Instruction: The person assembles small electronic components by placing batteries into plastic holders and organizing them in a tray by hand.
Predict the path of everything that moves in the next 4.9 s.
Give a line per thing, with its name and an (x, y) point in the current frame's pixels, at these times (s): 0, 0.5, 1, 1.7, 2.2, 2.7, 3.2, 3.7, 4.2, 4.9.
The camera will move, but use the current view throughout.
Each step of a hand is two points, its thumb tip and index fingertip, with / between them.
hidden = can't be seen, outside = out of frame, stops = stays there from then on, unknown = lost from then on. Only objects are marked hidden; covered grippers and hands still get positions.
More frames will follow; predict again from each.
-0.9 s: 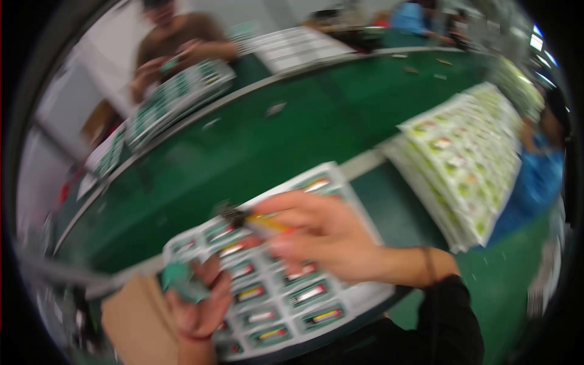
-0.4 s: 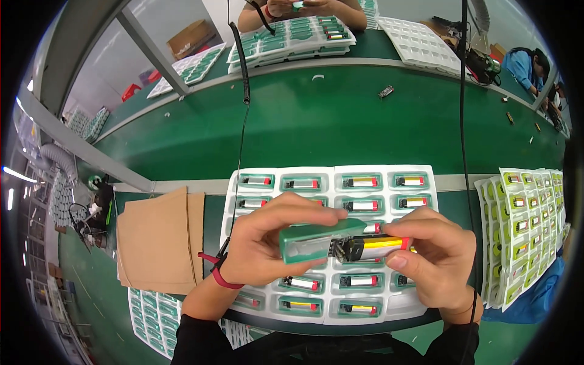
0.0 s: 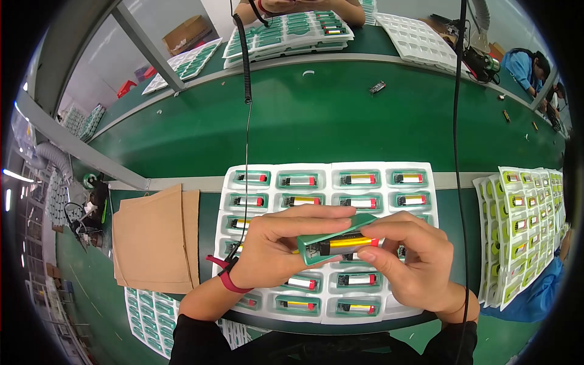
green plastic holder: (334, 241) (340, 234) (338, 228) (319, 224) (321, 223) (308, 223) (331, 254) (390, 273) (400, 306) (406, 301)
yellow and silver battery with red end: (345, 245) (345, 233) (351, 233) hidden hidden hidden hidden hidden (400, 305) (407, 301)
silver battery with black circuit board: (377, 88) (377, 88) (377, 88) (377, 88) (377, 88) (377, 88) (377, 88) (377, 88) (377, 88) (258, 106)
left hand: (335, 265)/(347, 225) (333, 255)/(349, 219) (317, 242)/(329, 212) (293, 228)/(300, 203) (291, 226)/(304, 205) (286, 228)/(292, 201) (319, 249)/(306, 227) (317, 256)/(323, 220) (292, 99)/(285, 84) (255, 116)/(260, 100)
right hand: (364, 252)/(368, 231) (355, 241)/(377, 216) (342, 245)/(370, 209) (334, 239)/(333, 215) (333, 236)/(333, 215) (327, 238)/(329, 213) (356, 276)/(353, 269) (408, 288)/(410, 270) (411, 306)/(410, 293) outside/(364, 335)

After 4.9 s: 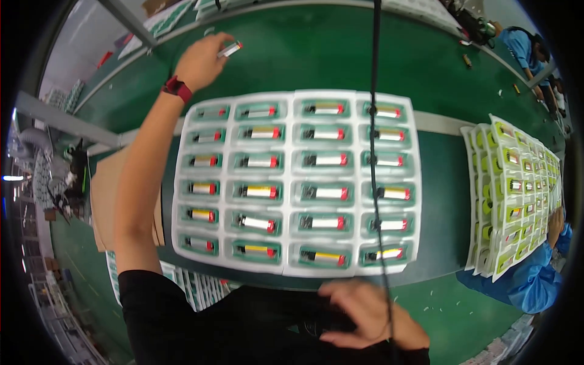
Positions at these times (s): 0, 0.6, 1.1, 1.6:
silver battery with black circuit board: (230, 49) (324, 117) (422, 138) (443, 153)
left hand: (223, 57)/(229, 41) (285, 129)/(298, 80) (198, 141)/(198, 121) (178, 154)/(189, 149)
right hand: (327, 335)/(333, 293) (363, 179)/(381, 124) (434, 158)/(440, 157) (436, 170)/(447, 147)

